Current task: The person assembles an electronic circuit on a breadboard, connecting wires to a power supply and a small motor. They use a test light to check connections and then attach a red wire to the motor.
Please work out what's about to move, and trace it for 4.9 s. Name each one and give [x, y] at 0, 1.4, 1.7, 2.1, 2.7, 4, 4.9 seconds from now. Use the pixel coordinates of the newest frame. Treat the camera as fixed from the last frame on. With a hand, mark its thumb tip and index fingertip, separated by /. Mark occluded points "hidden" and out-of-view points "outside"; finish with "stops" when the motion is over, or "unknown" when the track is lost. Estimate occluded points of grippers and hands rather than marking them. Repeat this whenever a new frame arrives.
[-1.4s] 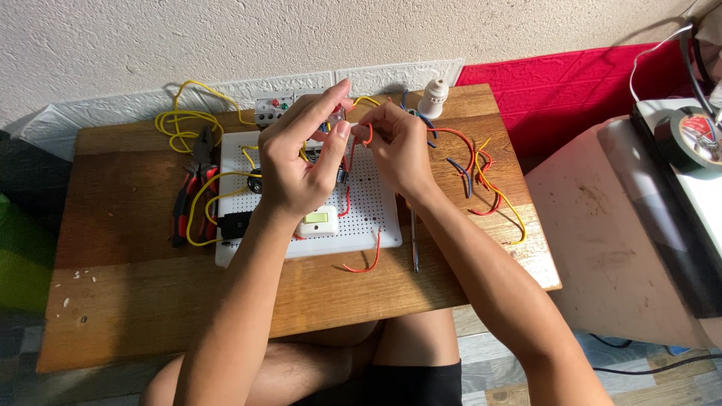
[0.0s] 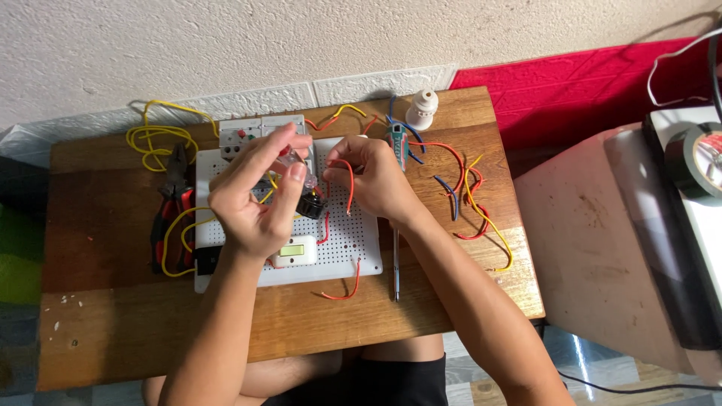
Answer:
clear screwdriver with red cap: [296, 167] [291, 167] [292, 167] [297, 168] [289, 166] [294, 178] [284, 190]
short red-orange wire: [350, 173] [355, 183] [359, 179] [359, 177] [360, 178] [359, 175] [368, 173]
left hand: [294, 164]/[292, 125] [295, 168]/[293, 130] [294, 166]/[294, 127] [299, 173]/[302, 137] [305, 165]/[292, 133] [304, 172]/[304, 149] [307, 183]/[300, 162]
right hand: [323, 174]/[323, 167] [329, 190]/[324, 181] [324, 191]/[321, 183] [326, 192]/[323, 184] [323, 192]/[319, 185] [316, 192]/[311, 186] [333, 182]/[335, 180]

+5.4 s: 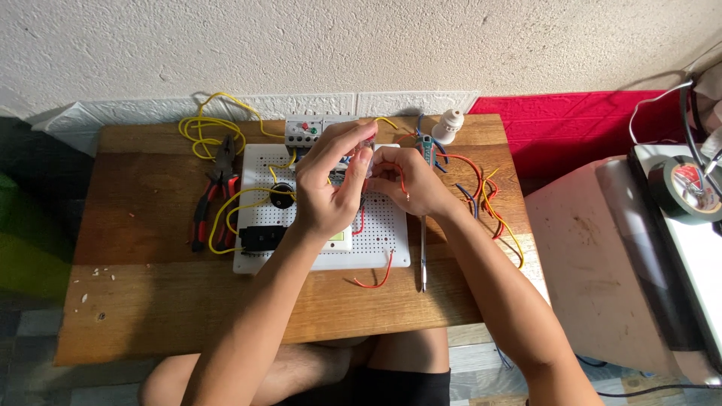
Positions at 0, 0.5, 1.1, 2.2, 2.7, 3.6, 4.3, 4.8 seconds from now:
left hand: [364, 149]/[377, 126] [374, 152]/[385, 129] [373, 151]/[382, 124] [381, 153]/[388, 131] [387, 160]/[388, 137] [370, 153]/[391, 133] [381, 155]/[385, 131] [390, 162]/[394, 137]

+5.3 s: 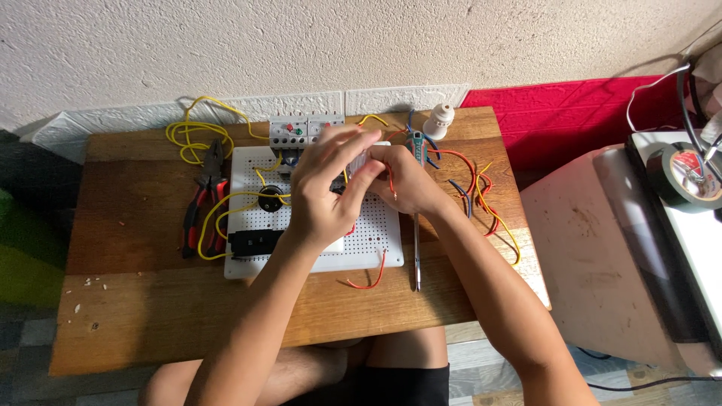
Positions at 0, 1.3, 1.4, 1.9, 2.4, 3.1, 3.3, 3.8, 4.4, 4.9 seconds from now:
left hand: [374, 161]/[380, 132] [356, 153]/[372, 133] [359, 153]/[364, 130] [360, 156]/[375, 141] [352, 150]/[359, 136] [364, 156]/[380, 131] [371, 159]/[369, 124] [362, 158]/[376, 131] [351, 152]/[365, 124] [356, 153]/[361, 124]

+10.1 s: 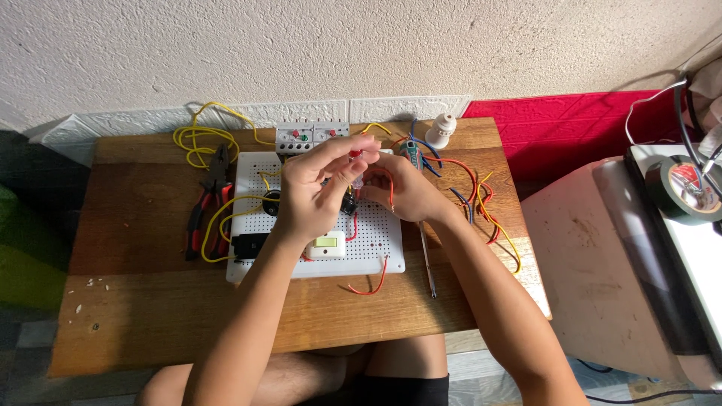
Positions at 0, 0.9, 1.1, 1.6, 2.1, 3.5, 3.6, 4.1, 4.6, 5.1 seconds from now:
clear screwdriver with red cap: [357, 170] [344, 165] [340, 166] [338, 169] [340, 168] [398, 248] stops
short red-orange wire: [390, 182] [389, 186] [389, 186] [391, 187] [391, 190] [373, 160] [371, 163] [353, 181] [347, 184] [346, 187]
left hand: [364, 162]/[376, 139] [351, 154]/[356, 124] [355, 155]/[360, 125] [357, 159]/[368, 133] [360, 165]/[364, 136] [361, 220]/[353, 192] [366, 210]/[353, 187] [344, 190]/[349, 186] [336, 184]/[346, 197] [343, 192]/[349, 204]
right hand: [359, 192]/[354, 183] [353, 222]/[354, 183] [348, 219]/[349, 181] [356, 212]/[351, 173] [348, 216]/[345, 176] [376, 161]/[373, 152] [373, 166]/[374, 160] [353, 185]/[352, 181] [356, 186]/[344, 189] [354, 187]/[343, 191]

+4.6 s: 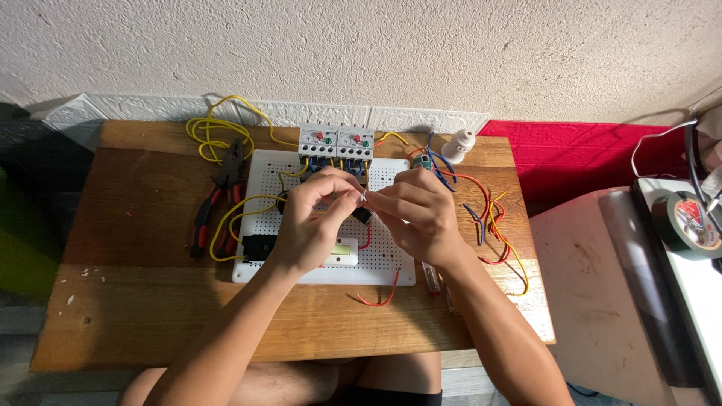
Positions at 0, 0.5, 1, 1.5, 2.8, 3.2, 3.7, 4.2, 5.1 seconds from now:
left hand: [354, 195]/[363, 209] [360, 204]/[365, 216] [360, 200]/[360, 212] [357, 193]/[366, 196] [359, 197]/[362, 203] [358, 198]/[356, 211] [363, 208]/[356, 220] [360, 215]/[359, 218] [355, 226]/[343, 204]
right hand: [374, 198]/[363, 201] [373, 199]/[362, 203] [375, 199]/[364, 199] [375, 196]/[373, 194] [371, 197]/[368, 195] [371, 200]/[366, 201] [376, 199]/[365, 202] [373, 203]/[366, 206] [384, 195]/[377, 190]

